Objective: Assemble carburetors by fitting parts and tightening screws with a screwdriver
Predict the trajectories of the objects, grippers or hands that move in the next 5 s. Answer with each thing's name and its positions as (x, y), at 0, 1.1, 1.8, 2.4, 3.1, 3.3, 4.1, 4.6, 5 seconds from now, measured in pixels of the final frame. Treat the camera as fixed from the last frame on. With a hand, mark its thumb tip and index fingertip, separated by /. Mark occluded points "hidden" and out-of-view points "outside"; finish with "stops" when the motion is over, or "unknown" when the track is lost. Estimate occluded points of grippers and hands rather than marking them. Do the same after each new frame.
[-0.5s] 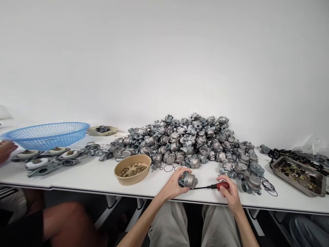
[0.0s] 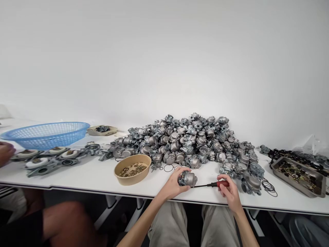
red-handled screwdriver: (214, 185) (214, 184) (214, 185) (214, 185) (214, 184) (214, 184) (214, 184) (217, 172) (213, 179)
right hand: (220, 181)/(218, 178) (220, 183)/(218, 177) (219, 178)/(217, 179) (220, 182)/(218, 175) (218, 179)/(218, 182) (218, 182)/(217, 179) (218, 179)/(217, 181) (224, 170)/(223, 173) (219, 174)/(219, 177)

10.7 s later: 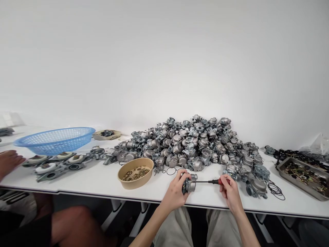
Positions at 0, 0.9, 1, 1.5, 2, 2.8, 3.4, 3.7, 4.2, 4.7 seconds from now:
right hand: (220, 175)/(220, 181) (220, 179)/(220, 181) (220, 176)/(220, 183) (219, 178)/(220, 182) (218, 180)/(219, 182) (219, 177)/(220, 185) (219, 180)/(221, 174) (219, 179)/(221, 176) (219, 178)/(224, 178) (218, 182)/(220, 172)

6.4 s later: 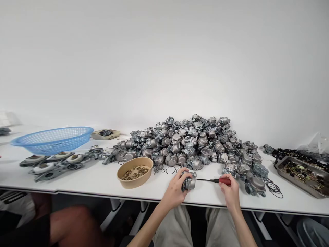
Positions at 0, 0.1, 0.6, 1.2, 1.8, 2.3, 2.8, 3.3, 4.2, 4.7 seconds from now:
red-handled screwdriver: (216, 180) (214, 180) (208, 182) (207, 181) (206, 182) stops
gray carburetor with bowl cover: (189, 183) (189, 182) (189, 183) (188, 183) (189, 182) (189, 182) (189, 183) (189, 183) (239, 161) (268, 152)
left hand: (186, 188)/(191, 179) (186, 188)/(191, 179) (185, 188)/(192, 179) (186, 188)/(192, 179) (186, 188)/(191, 179) (187, 187)/(192, 179) (186, 188)/(192, 179) (187, 187)/(192, 179) (193, 186)/(194, 174) (191, 183)/(194, 178)
right hand: (219, 180)/(222, 178) (217, 180)/(220, 179) (210, 185)/(210, 184) (212, 186)/(206, 185) (209, 186)/(204, 188) (213, 188)/(203, 186) (214, 188)/(204, 187) (210, 186)/(203, 184) (233, 163)/(238, 156) (264, 148)/(270, 148)

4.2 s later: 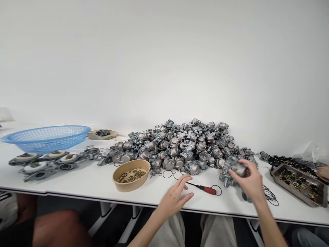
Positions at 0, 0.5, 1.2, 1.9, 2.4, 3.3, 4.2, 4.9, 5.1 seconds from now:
gray carburetor with bowl cover: (237, 167) (265, 159) (262, 162) (262, 164) (265, 160) (265, 166) stops
metal float bowl cover: hidden hidden hidden hidden hidden (212, 162) (212, 162) (211, 162) (208, 177)
left hand: (190, 192)/(192, 179) (188, 188)/(192, 183) (188, 189)/(191, 189) (185, 189)/(190, 191) (185, 191)/(191, 192) (186, 192)/(191, 194) stops
right hand: (230, 169)/(236, 162) (261, 155)/(266, 155) (257, 162)/(261, 162) (258, 163)/(260, 163) (262, 156)/(262, 158) (207, 191)/(203, 191) (206, 190)/(202, 190) (212, 165)/(211, 165) (211, 181)/(209, 182)

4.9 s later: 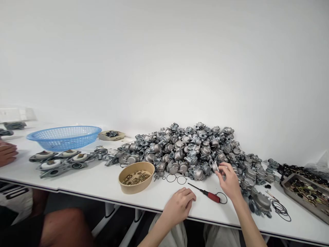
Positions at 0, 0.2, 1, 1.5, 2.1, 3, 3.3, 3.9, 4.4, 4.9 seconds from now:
metal float bowl cover: (215, 167) (213, 184) (212, 187) stops
carburetor body with white float: (54, 168) (54, 168) (54, 168) (54, 168) (54, 168) (45, 168) (46, 171) (63, 161) (188, 188) (197, 193)
left hand: (189, 198)/(194, 202) (189, 199)/(194, 203) (189, 199)/(194, 203) (189, 199)/(193, 202) (190, 200)/(196, 204) (66, 164)/(54, 162) (61, 170)/(51, 167) (74, 160)/(58, 160) (189, 199)/(187, 185) (193, 205)/(197, 188)
right hand: (217, 171)/(216, 171) (216, 188)/(213, 188) (211, 193)/(210, 191) (212, 196)/(208, 191) (212, 196)/(209, 190) (212, 196)/(211, 193) (211, 196)/(210, 193) (211, 195)/(209, 192) stops

